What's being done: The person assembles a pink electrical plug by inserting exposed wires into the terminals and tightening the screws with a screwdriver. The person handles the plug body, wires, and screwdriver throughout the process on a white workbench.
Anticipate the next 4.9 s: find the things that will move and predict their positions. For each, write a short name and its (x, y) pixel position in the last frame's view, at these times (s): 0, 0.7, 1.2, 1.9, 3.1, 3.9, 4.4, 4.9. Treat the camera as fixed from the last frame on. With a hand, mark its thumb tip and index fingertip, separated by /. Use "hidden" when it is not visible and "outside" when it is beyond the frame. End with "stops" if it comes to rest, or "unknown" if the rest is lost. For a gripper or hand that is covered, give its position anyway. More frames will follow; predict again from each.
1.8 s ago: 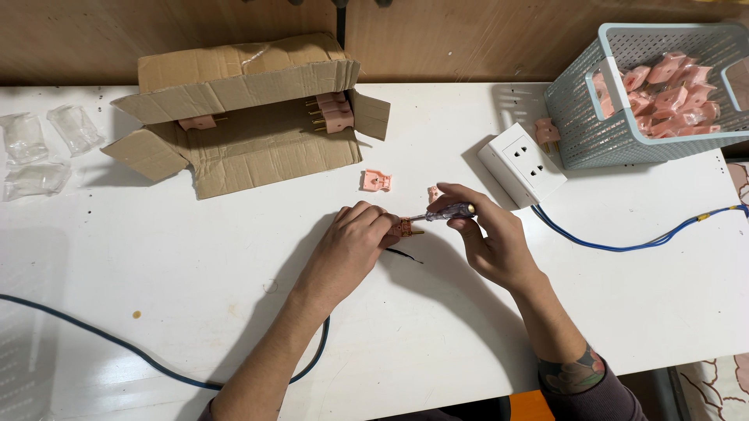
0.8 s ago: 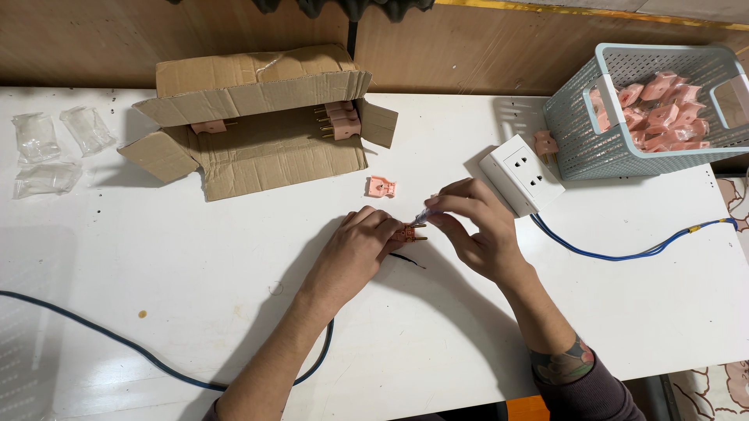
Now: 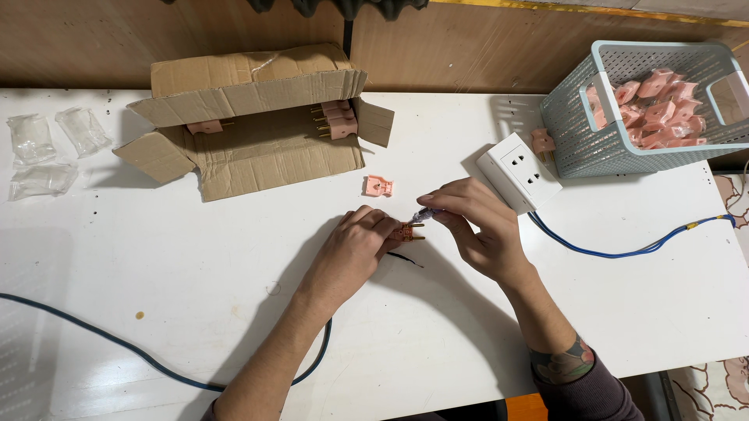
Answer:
clear-handled screwdriver: (425, 215) (443, 195) (439, 198) (442, 210) (466, 204) (454, 213) (465, 212) (471, 216)
left hand: (397, 241)/(395, 234) (397, 241)/(393, 239) (397, 242)/(398, 235) (397, 240)/(399, 238) (407, 263)/(405, 236) (407, 241)/(404, 230) (413, 235)/(408, 236) (420, 238)/(418, 234)
right hand: (435, 211)/(422, 202) (462, 202)/(442, 194) (417, 224)/(425, 220) (425, 230)/(417, 223) (437, 234)/(431, 223) (424, 236)/(423, 230) (429, 238)/(424, 230) (434, 235)/(425, 228)

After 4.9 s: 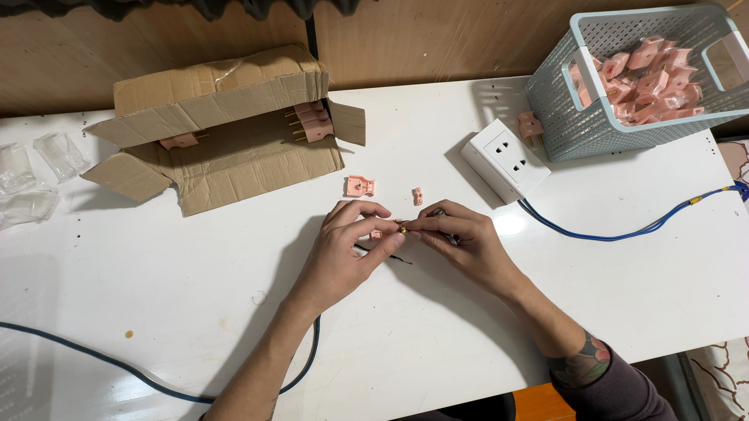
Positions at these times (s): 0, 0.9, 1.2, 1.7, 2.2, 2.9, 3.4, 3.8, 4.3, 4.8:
clear-handled screwdriver: (440, 216) hidden hidden (456, 240) (451, 200) (461, 213) stops
brass plug pin: (404, 229) (403, 235) (405, 239) (405, 228) (409, 231) (407, 240) (443, 195) (414, 223) (405, 230) (403, 234)
left hand: (400, 239)/(399, 235) (399, 236)/(404, 229) (399, 236)/(405, 233) (394, 230)/(397, 228) (397, 233)/(399, 232) (403, 240)/(406, 235) (402, 261)/(399, 254) (394, 228)/(392, 226) (392, 233)/(395, 228) (393, 235)/(396, 231)
right hand: (415, 235)/(405, 228) (406, 239)/(401, 232) (405, 238)/(397, 234) (448, 207)/(440, 171) (434, 200)/(444, 170) (409, 238)/(398, 237) (452, 197)/(439, 199) (417, 223)/(406, 220) (413, 229)/(406, 223) (409, 236)/(403, 230)

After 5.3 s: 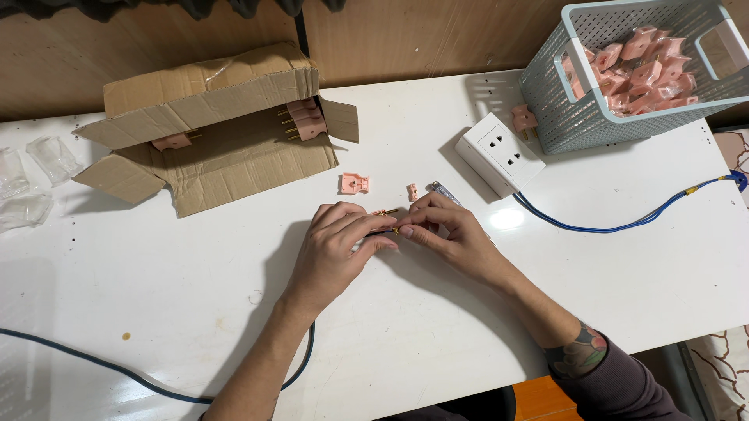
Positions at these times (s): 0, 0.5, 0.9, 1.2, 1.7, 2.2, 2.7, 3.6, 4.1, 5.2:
pink plug body with prongs: (378, 214) (378, 214) (358, 218) (357, 223) (360, 222) (369, 226) (370, 230) (374, 228) (374, 229) (377, 233)
brass plug pin: (396, 230) (394, 226) (380, 224) (380, 223) (382, 223) (385, 226) (385, 229) (382, 233) (383, 234) hidden
left hand: (393, 239)/(392, 222) (381, 229)/(383, 226) (371, 242)/(372, 208) (367, 241)/(368, 219) (363, 233)/(366, 216) (375, 233)/(376, 222) (377, 234)/(376, 227) (372, 240)/(376, 233) (377, 238)/(376, 236) (383, 240)/(382, 240)
right hand: (403, 232)/(398, 226) (399, 231)/(389, 213) (390, 227)/(385, 220) (390, 226)/(386, 221) (394, 228)/(388, 221) (396, 229)/(390, 223) (395, 232)/(389, 226) (394, 237)/(389, 234) (396, 239)/(391, 237) (398, 240)/(396, 238)

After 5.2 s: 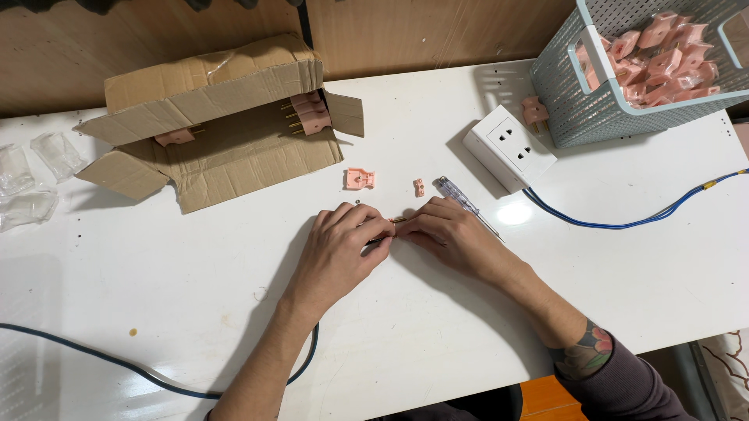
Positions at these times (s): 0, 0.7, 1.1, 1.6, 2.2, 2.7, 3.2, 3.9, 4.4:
clear-handled screwdriver: (463, 202) (463, 202) (463, 202) (463, 202) (454, 200) (498, 174) (419, 216) stops
left hand: (389, 237)/(389, 237) (392, 239)/(391, 238) (387, 242)/(392, 235) (389, 243)/(394, 234) (387, 244)/(381, 220) stops
right hand: (404, 237)/(402, 235) (408, 243)/(403, 241) (411, 238)/(406, 235) (414, 238)/(407, 238) (464, 196)/(469, 171) (507, 170)/(511, 148) (439, 221)/(438, 194) (434, 222)/(430, 198) (434, 224)/(429, 200)

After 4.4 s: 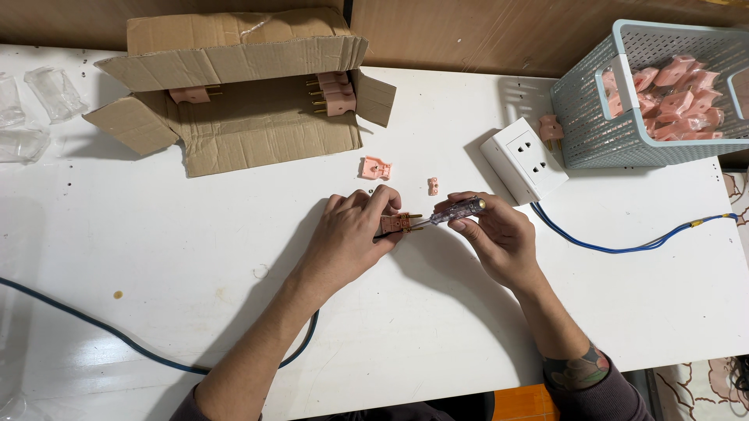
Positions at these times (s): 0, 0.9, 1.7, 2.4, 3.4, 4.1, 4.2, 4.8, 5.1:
clear-handled screwdriver: (449, 214) (435, 227) (433, 228) (426, 230) (441, 233) (432, 231) (441, 234) (449, 235) (501, 155)
right hand: (450, 224)/(448, 200) (455, 233)/(445, 210) (458, 234)/(437, 218) (444, 243)/(437, 230) (451, 240)/(431, 224) (448, 253)/(428, 236) (453, 242)/(431, 229) (437, 245)/(451, 231) (515, 179)/(540, 182)

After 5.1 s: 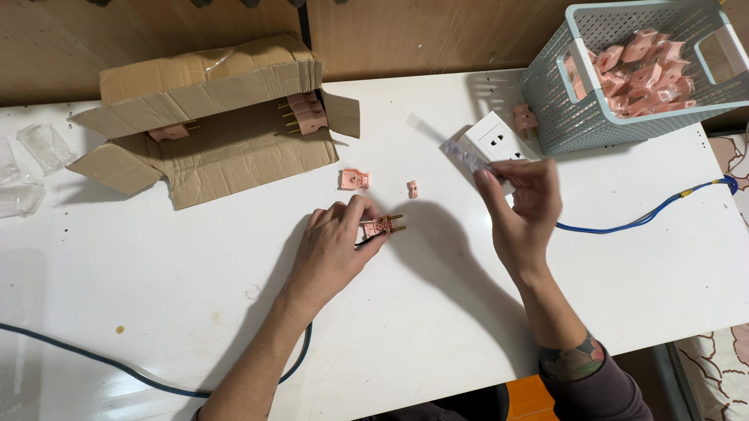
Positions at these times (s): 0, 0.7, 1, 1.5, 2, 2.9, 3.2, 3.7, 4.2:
clear-handled screwdriver: (461, 152) (438, 166) (437, 166) (437, 158) stops
small pink cord clamp: (412, 188) (412, 188) (412, 188) (412, 188) (412, 188) (412, 190) (393, 218) stops
left hand: (382, 240)/(368, 220) (365, 247)/(360, 218) (364, 241)/(364, 224) (367, 237)/(364, 226) (358, 232)/(360, 237) (358, 237)/(365, 234) (355, 236)/(365, 235) (360, 237)/(371, 225) (373, 233)/(373, 221)
right hand: (482, 173)/(506, 173) (451, 187)/(454, 171) (447, 188)/(451, 169) (387, 230)/(382, 205) (384, 237)/(382, 212) (415, 200)/(414, 182) (394, 231)/(392, 210) stops

